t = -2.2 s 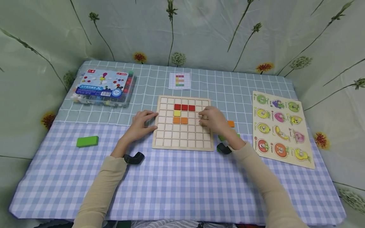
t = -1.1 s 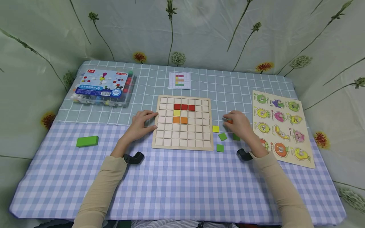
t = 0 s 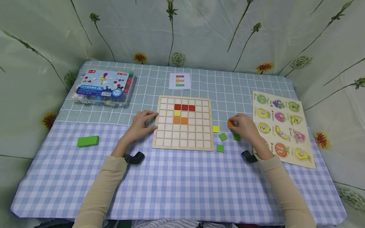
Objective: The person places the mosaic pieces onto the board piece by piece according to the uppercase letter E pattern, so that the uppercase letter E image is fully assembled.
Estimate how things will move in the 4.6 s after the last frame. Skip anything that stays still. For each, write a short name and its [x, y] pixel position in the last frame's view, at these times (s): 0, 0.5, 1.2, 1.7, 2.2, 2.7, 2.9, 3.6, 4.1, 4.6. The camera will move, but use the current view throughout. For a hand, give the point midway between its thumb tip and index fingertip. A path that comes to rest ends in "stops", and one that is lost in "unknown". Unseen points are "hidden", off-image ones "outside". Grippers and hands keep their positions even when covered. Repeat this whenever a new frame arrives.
orange square tile: [231, 124] [225, 121] [209, 118] [201, 117] [196, 118] [193, 120] stops
right hand: [228, 124] [222, 122] [205, 119] [197, 119] [193, 120] [189, 121] [188, 121] [201, 120] [211, 122] [214, 124]

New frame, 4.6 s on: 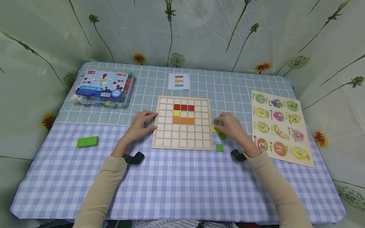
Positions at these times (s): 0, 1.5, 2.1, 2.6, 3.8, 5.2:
yellow square tile: [214, 129] [209, 125] [194, 124] [184, 125] [175, 127] [176, 127]
right hand: [213, 124] [208, 126] [192, 125] [183, 126] [175, 128] [208, 130]

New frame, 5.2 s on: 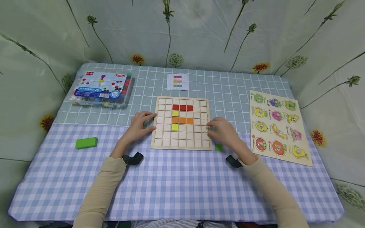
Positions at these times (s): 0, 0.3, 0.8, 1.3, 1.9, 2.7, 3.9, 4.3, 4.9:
green square tile: hidden hidden hidden [221, 135] [218, 134] [196, 131] [179, 135] [176, 136] [174, 135]
right hand: [206, 130] [210, 130] [214, 132] [218, 137] [216, 135] [194, 132] [177, 136] [174, 136] [172, 136]

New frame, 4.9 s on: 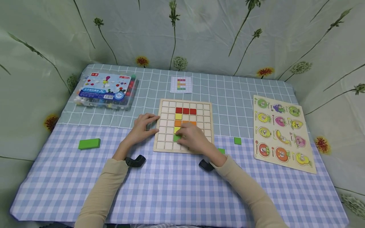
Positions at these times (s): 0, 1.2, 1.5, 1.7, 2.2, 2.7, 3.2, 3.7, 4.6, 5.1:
green square tile: [222, 151] [222, 151] [222, 151] [221, 153] [222, 152] [221, 150] [210, 143] [198, 143] [188, 139] [185, 138]
right hand: [175, 139] [213, 145] [215, 147] [216, 148] [218, 153] [217, 152] [206, 145] [195, 143] [184, 140] [181, 139]

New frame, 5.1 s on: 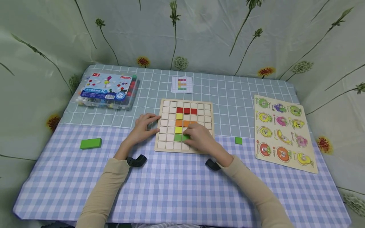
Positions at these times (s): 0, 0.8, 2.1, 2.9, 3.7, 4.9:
green square tile: [238, 141] [238, 141] [240, 138] [239, 140] [221, 137] [201, 137]
right hand: [182, 139] [208, 135] [233, 137] [237, 141] [219, 137] [198, 138]

